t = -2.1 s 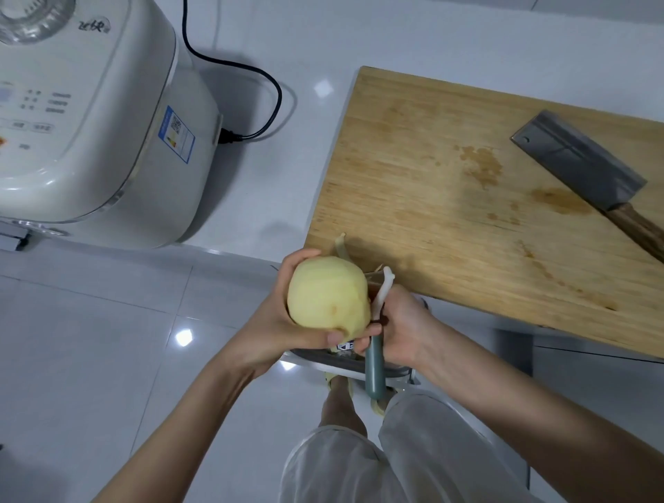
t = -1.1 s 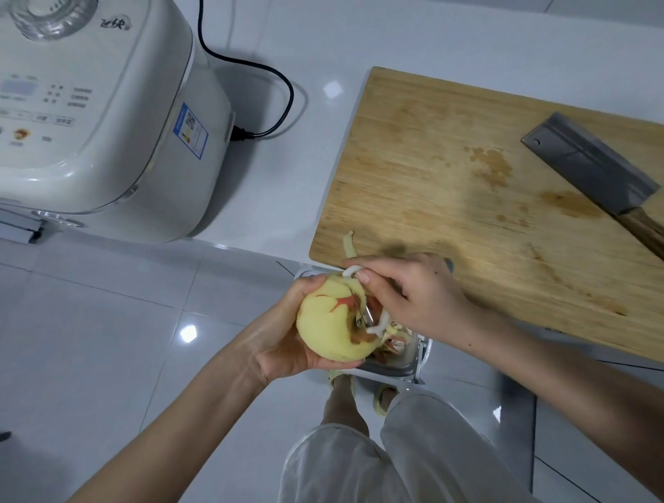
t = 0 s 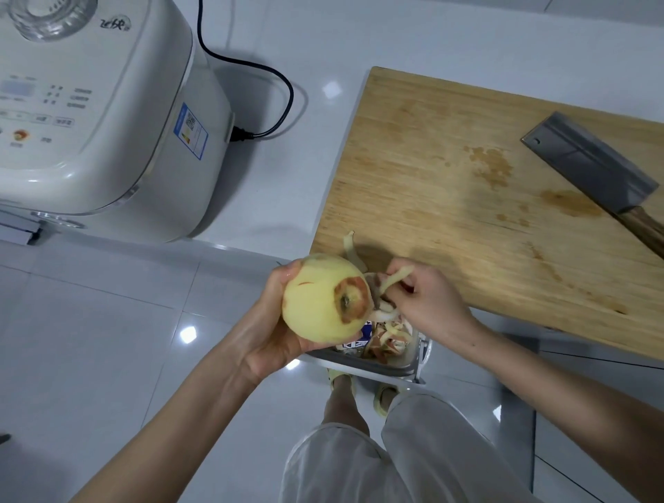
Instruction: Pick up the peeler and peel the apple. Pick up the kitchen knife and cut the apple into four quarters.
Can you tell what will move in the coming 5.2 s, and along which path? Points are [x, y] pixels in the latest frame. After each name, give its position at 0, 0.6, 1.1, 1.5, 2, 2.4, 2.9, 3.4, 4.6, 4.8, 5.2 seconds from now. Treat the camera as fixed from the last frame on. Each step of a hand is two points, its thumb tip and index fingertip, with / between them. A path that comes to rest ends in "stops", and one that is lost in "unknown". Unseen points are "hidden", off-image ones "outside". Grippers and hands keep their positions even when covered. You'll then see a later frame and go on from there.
peeled apple: [326, 300] [327, 307] [328, 315] [337, 336] [333, 330] [326, 313] [325, 303] [314, 286] [313, 245] [327, 230] [351, 223]
green-handled peeler: [384, 301] [393, 330] [379, 313] [382, 286] [380, 291] [403, 292] [379, 299] [395, 348] [386, 335] [451, 310] [425, 322]
left hand: [311, 261]/[341, 271] [322, 292]/[332, 285] [325, 280]/[338, 288] [341, 302]/[360, 316] [335, 293]/[353, 303] [319, 283]/[343, 288] [315, 279]/[322, 270] [303, 258]/[321, 263] [322, 227]/[311, 213] [343, 215]/[325, 195] [371, 217]/[353, 182]
right hand: [381, 277]/[383, 291] [366, 299]/[368, 311] [370, 287]/[366, 315] [347, 269]/[365, 277] [359, 268]/[371, 281] [386, 277]/[388, 287] [382, 276]/[376, 280] [367, 313]/[357, 332] [365, 303]/[347, 276] [358, 307]/[382, 292] [393, 294]/[380, 286]

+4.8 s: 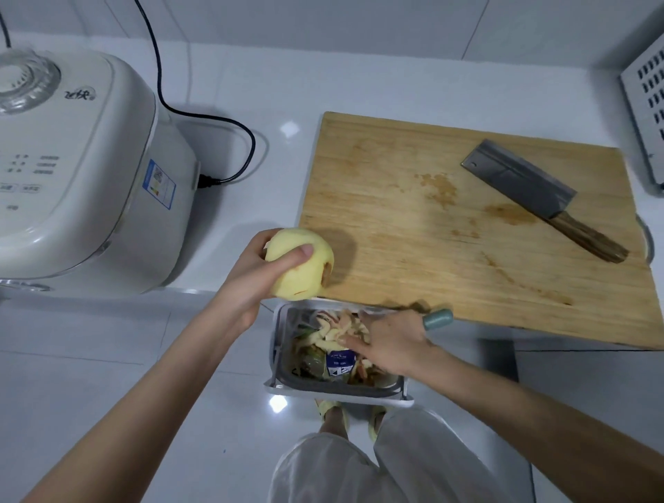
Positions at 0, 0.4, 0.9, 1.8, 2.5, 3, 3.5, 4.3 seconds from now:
peeled apple: [300, 263] [321, 254] [431, 221] [529, 188] [511, 174] [511, 174] [497, 174] [512, 169]
green-handled peeler: [425, 323] [404, 338] [491, 259] [526, 278] stops
cleaver with wooden handle: [535, 195] [535, 195] [535, 195] [541, 176] [529, 145] [514, 154] [484, 153] [490, 141]
left hand: [314, 247]/[294, 231] [339, 246]/[319, 216] [423, 256]/[432, 200] [497, 223]/[464, 173] [478, 178]/[460, 182] [478, 180]/[472, 177] [471, 181]/[459, 183] [441, 202]/[432, 187]
right hand: [338, 333]/[360, 314] [369, 315]/[357, 309] [514, 240]/[511, 245] [566, 206]/[567, 201] [557, 182]/[569, 195] [539, 182]/[551, 198] [515, 180]/[521, 190] [519, 173]/[531, 188]

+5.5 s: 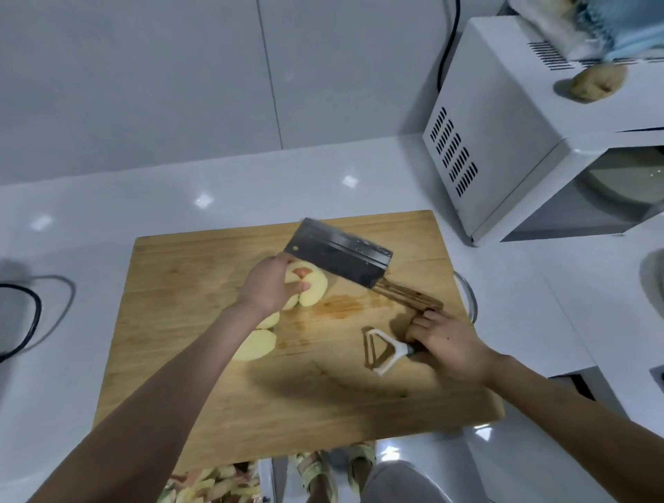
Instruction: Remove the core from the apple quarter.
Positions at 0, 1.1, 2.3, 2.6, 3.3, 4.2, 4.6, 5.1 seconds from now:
peeled apple: [305, 284] [315, 274] [289, 251] [293, 249] [298, 250] [298, 251] [293, 253] [307, 260]
green-handled peeler: [399, 349] [478, 270] stops
cleaver with wooden handle: [356, 263] [350, 247] [346, 237] [347, 235] [351, 240] [349, 244] [347, 243] [361, 249]
left hand: [309, 281]/[297, 260] [310, 276]/[299, 273] [304, 243]/[299, 238] [309, 242]/[301, 235] [322, 248]/[314, 240] [322, 246]/[312, 237] [304, 241]/[313, 241] [310, 241]/[328, 246]
right hand: [411, 355]/[413, 345] [376, 268]/[363, 250] [361, 234]/[361, 252] [361, 237]/[364, 254] [361, 239]/[363, 254] [360, 247]/[361, 263] [360, 246]/[360, 261] [368, 263]/[372, 265]

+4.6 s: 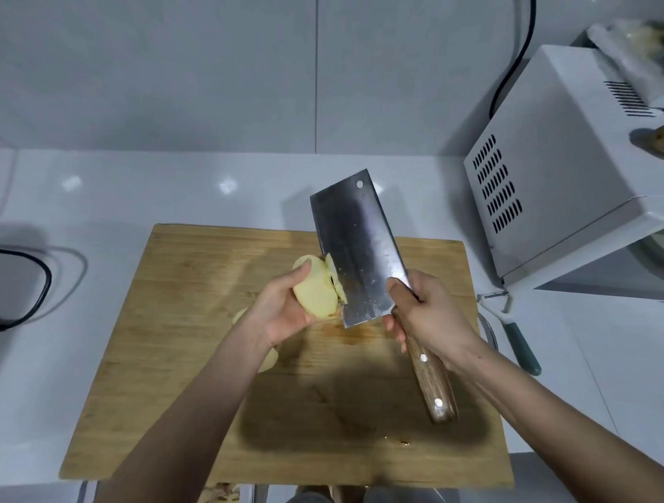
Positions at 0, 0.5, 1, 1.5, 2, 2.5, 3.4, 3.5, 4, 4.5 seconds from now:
peeled apple: [317, 286] [329, 293] [316, 275] [313, 270] [314, 272] [324, 270] [325, 270] [324, 269] [329, 267] [338, 271]
cleaver with wooden handle: [373, 275] [389, 286] [408, 226] [306, 280] [318, 268] [309, 279] [317, 266] [315, 265] [325, 253] [326, 253]
left hand: [328, 267]/[336, 264] [334, 268]/[350, 269] [311, 262]/[325, 257] [318, 283]/[321, 265] [322, 282]/[321, 258] [332, 277]/[338, 256] [342, 272]/[324, 250] [341, 271]/[320, 252] [359, 282]/[323, 246] [352, 268]/[339, 252]
right hand: [387, 279]/[384, 296] [392, 299]/[397, 303] [425, 250]/[421, 253] [382, 336]/[369, 312] [384, 335]/[380, 322] [403, 357]/[381, 315] [410, 354]/[389, 321] [408, 352]/[388, 318] [403, 355]/[390, 320] [410, 353]/[392, 324]

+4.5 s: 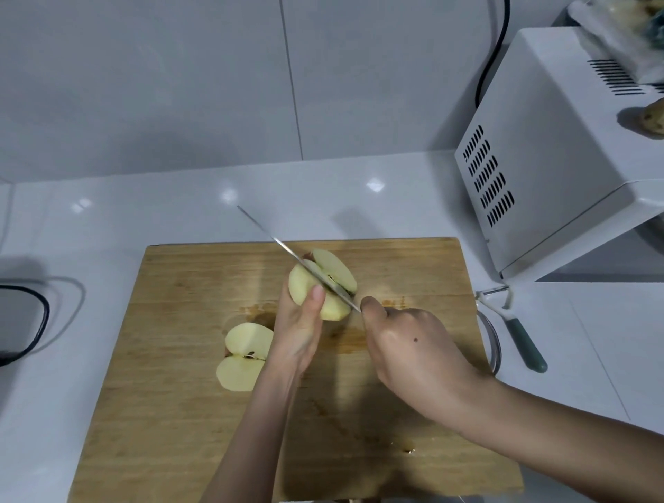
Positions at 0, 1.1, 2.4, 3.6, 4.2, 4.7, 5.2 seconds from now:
peeled apple: [322, 284] [308, 283] [308, 296] outside outside [300, 347] [354, 299]
cleaver with wooden handle: [307, 267] [383, 275] [366, 286] [214, 478] outside [386, 319] [388, 284]
left hand: [330, 283]/[324, 262] [310, 275]/[314, 260] [326, 296]/[324, 272] [163, 501]/[156, 456] outside [330, 348]/[301, 315] [380, 314]/[339, 276]
right hand: [400, 364]/[378, 336] [387, 288]/[390, 295] [371, 300]/[369, 307] [229, 479]/[223, 502] outside [397, 338]/[398, 348] [409, 307]/[405, 304]

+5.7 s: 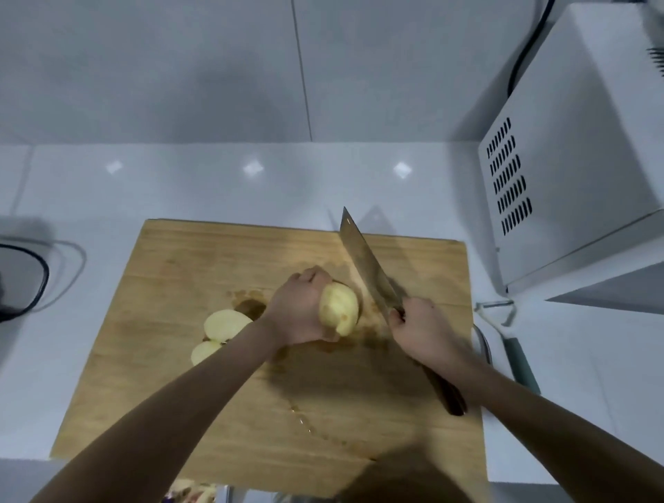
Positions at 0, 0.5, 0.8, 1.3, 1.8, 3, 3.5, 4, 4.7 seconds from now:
peeled apple: [337, 308] [319, 307] [319, 308] stops
cleaver with wooden handle: [381, 285] [338, 284] [331, 281] [326, 285] [325, 283] [323, 287] stops
left hand: [341, 338]/[331, 280] [318, 320]/[325, 288] [315, 322]/[325, 301] [312, 320]/[323, 301] [314, 319]/[324, 298] [311, 325]/[325, 297] [313, 319]/[325, 299] [309, 329]/[324, 299] [313, 319]/[325, 297]
right hand: [389, 306]/[390, 322] [362, 308]/[369, 320] [362, 309]/[368, 323] [357, 309]/[361, 324] [360, 314]/[359, 323] [358, 316]/[359, 326] [353, 311]/[354, 322] [360, 320]/[362, 328] [358, 317]/[366, 329]

